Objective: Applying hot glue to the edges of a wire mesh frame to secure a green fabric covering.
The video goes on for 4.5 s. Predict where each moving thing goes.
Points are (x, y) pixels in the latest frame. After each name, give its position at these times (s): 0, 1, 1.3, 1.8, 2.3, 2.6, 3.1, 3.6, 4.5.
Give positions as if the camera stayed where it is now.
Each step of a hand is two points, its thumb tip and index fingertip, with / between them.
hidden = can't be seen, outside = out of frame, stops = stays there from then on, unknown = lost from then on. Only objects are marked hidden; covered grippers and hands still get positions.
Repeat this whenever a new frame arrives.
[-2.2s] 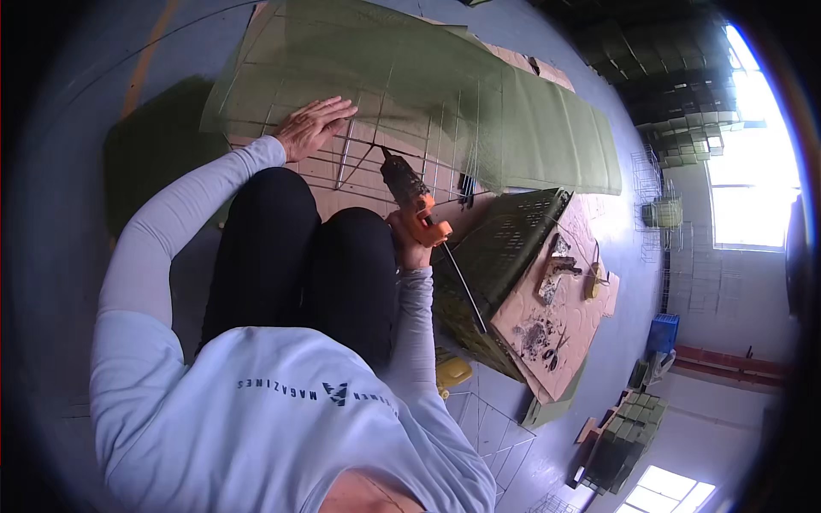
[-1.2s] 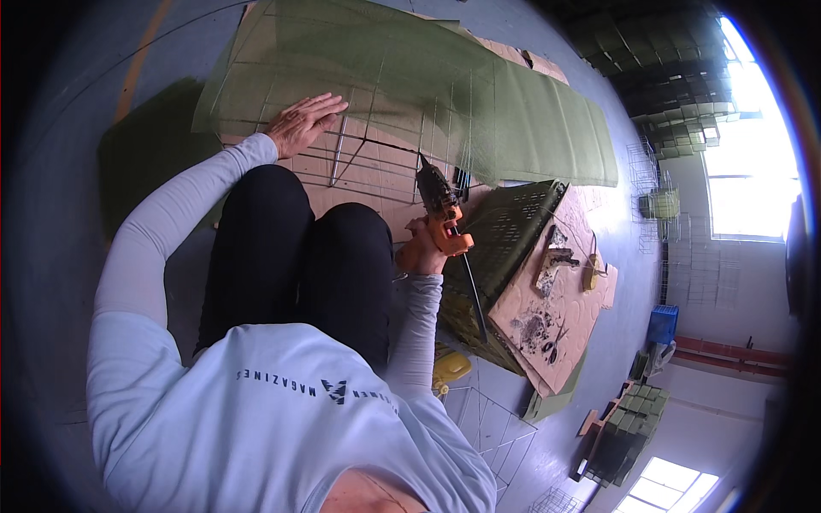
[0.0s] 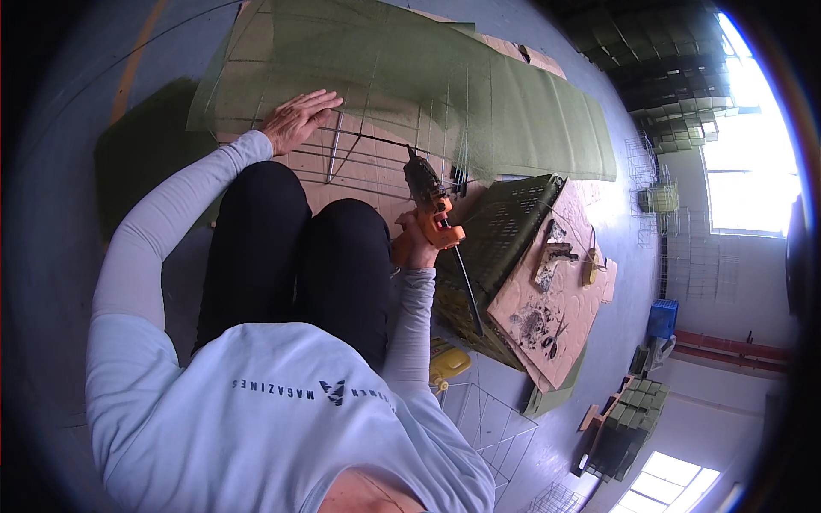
orange hot glue gun: (432, 208) (459, 220) (466, 223) (475, 223) (480, 223) (481, 224) (468, 216) (482, 225) (499, 229)
green mesh fabric sheet: hidden (355, 66) (356, 65) (361, 64) (363, 56) (363, 54) stops
right hand: (406, 221)/(411, 218) (433, 225)/(445, 223) (446, 226)/(462, 219) (452, 226)/(472, 224) (459, 223)/(478, 220) (458, 224)/(477, 221) (446, 221)/(463, 218) (464, 224)/(479, 221) (478, 225)/(496, 220)

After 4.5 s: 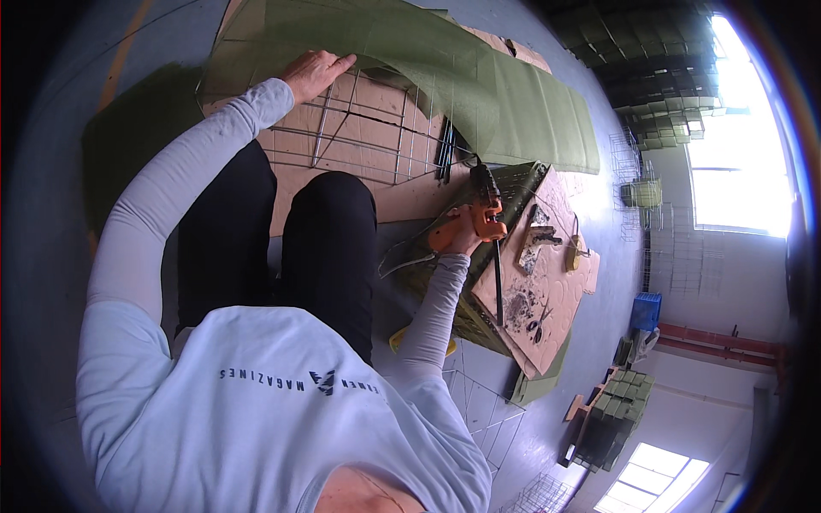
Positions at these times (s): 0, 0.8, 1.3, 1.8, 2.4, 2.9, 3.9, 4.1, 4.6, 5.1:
orange hot glue gun: (484, 210) (481, 211) (478, 210) (472, 208) (464, 205) (470, 209) (450, 200) (448, 199) (439, 195) (438, 195)
left hand: (355, 59)/(336, 72) (373, 53)/(348, 68) stops
right hand: (463, 206)/(481, 202) (461, 207)/(476, 203) (457, 207)/(471, 203) (449, 205)/(464, 202) (446, 203)/(453, 200) (448, 205)/(460, 201) (431, 199)/(440, 196) (426, 200)/(432, 198) (418, 195)/(427, 194) (414, 196)/(423, 191)

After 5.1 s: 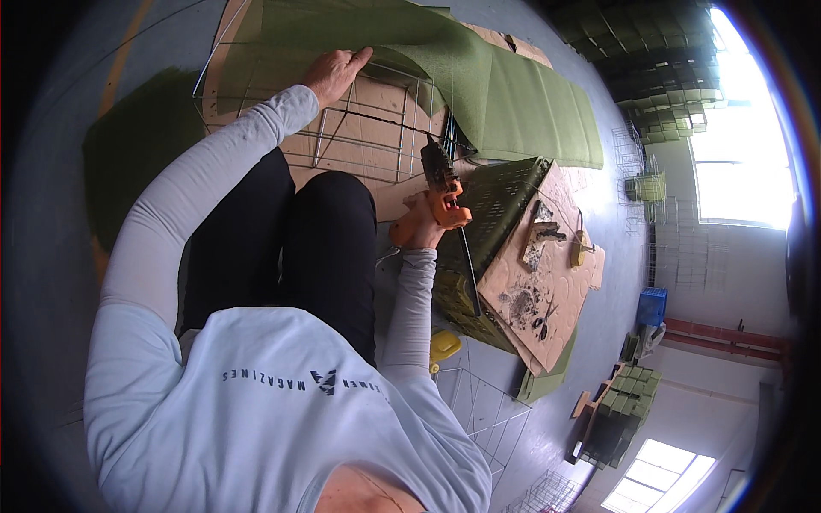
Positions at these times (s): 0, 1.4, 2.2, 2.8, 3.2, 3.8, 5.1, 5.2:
orange hot glue gun: (443, 195) (424, 183) (385, 165) (389, 164) (432, 192) (477, 213) (548, 273) (539, 267)
green mesh fabric sheet: (368, 31) (370, 31) (370, 32) (371, 32) (371, 32) (372, 34) (393, 45) (383, 44)
left hand: (372, 50)/(350, 69) (372, 51)/(348, 71) (374, 54)/(355, 72) (374, 54)/(353, 72) (370, 52)/(346, 73) (368, 55)/(346, 73) (357, 56)/(348, 61) (355, 57)/(344, 63)
right hand: (419, 197)/(427, 191) (399, 193)/(403, 195) (365, 184)/(370, 174) (367, 181)/(369, 173) (404, 197)/(411, 195) (455, 202)/(469, 201) (549, 264)/(533, 271) (536, 262)/(531, 280)

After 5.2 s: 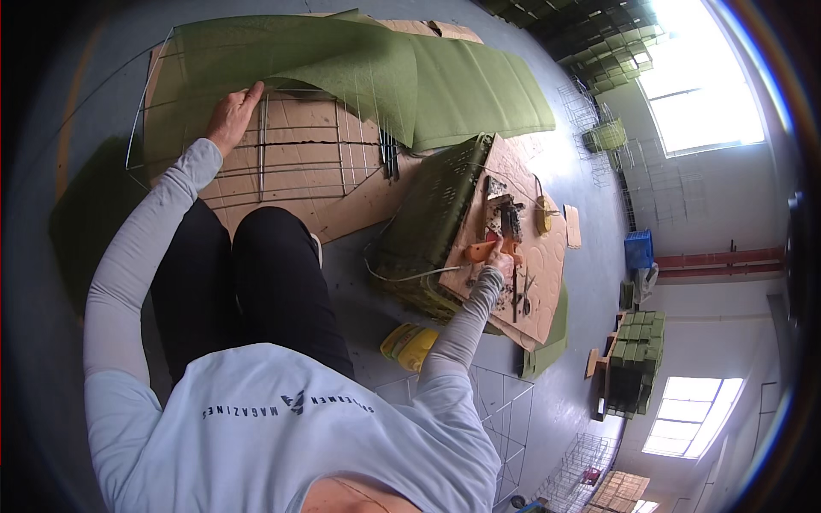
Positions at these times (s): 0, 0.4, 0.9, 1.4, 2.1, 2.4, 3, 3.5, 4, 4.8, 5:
green mesh fabric sheet: (290, 60) (290, 63) (299, 76) (286, 68) (273, 44) (274, 58) (282, 52) (278, 68) (277, 76) stops
left hand: (262, 83)/(259, 89) (260, 82)/(257, 92) (214, 124)/(231, 105) (146, 104)/(156, 92) (113, 127)/(119, 113) (128, 116)/(135, 105) (134, 116)/(140, 105) (130, 148)/(137, 135) (122, 163)/(126, 151) stops
right hand: (506, 238)/(506, 256) (427, 141)/(422, 148) (432, 141)/(431, 147) (424, 115)/(424, 120) (440, 67)/(437, 70) (438, 83)/(436, 87) (444, 91)/(441, 94) (435, 113)/(433, 117) (430, 129)/(425, 135) (422, 147)/(419, 151) (424, 148)/(421, 151)

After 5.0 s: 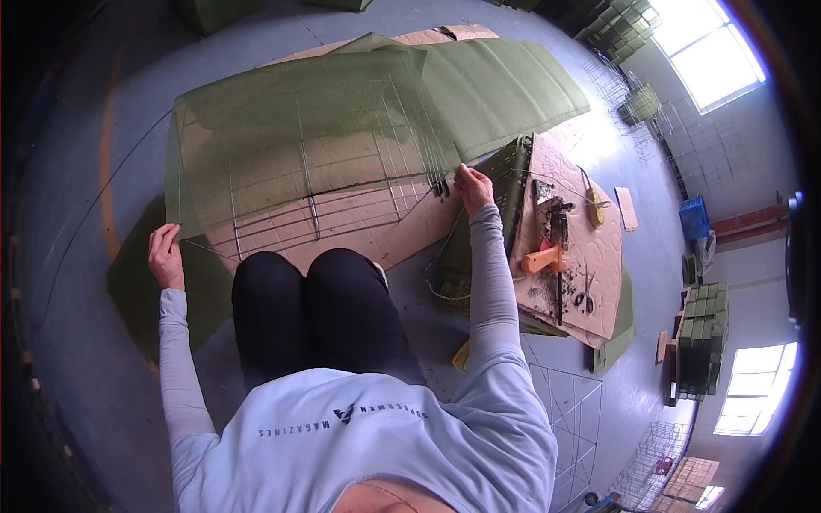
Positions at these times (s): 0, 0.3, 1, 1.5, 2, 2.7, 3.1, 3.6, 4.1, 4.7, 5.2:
green mesh fabric sheet: (308, 131) (306, 133) (305, 133) (307, 131) (307, 133) (287, 141) (287, 134) (295, 131) (303, 134) stops

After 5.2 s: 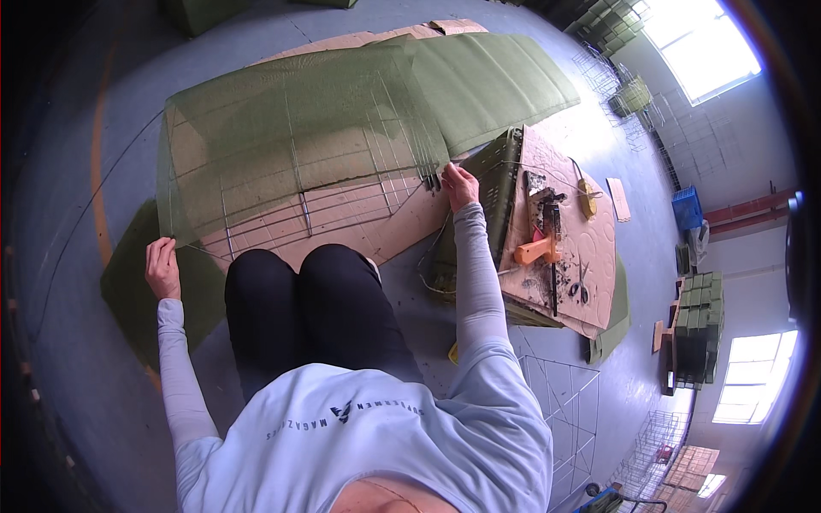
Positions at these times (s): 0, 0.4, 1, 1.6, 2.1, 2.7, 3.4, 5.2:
green mesh fabric sheet: (295, 131) (296, 131) (291, 135) (289, 132) (281, 134) (280, 140) (286, 137) (278, 137)
right hand: (449, 165)/(447, 167) (449, 164)/(446, 168) (446, 164)/(443, 168) (373, 189)/(367, 174) (380, 178)/(375, 172) (379, 188)/(374, 183) (409, 182)/(417, 155) (285, 195)/(290, 150)

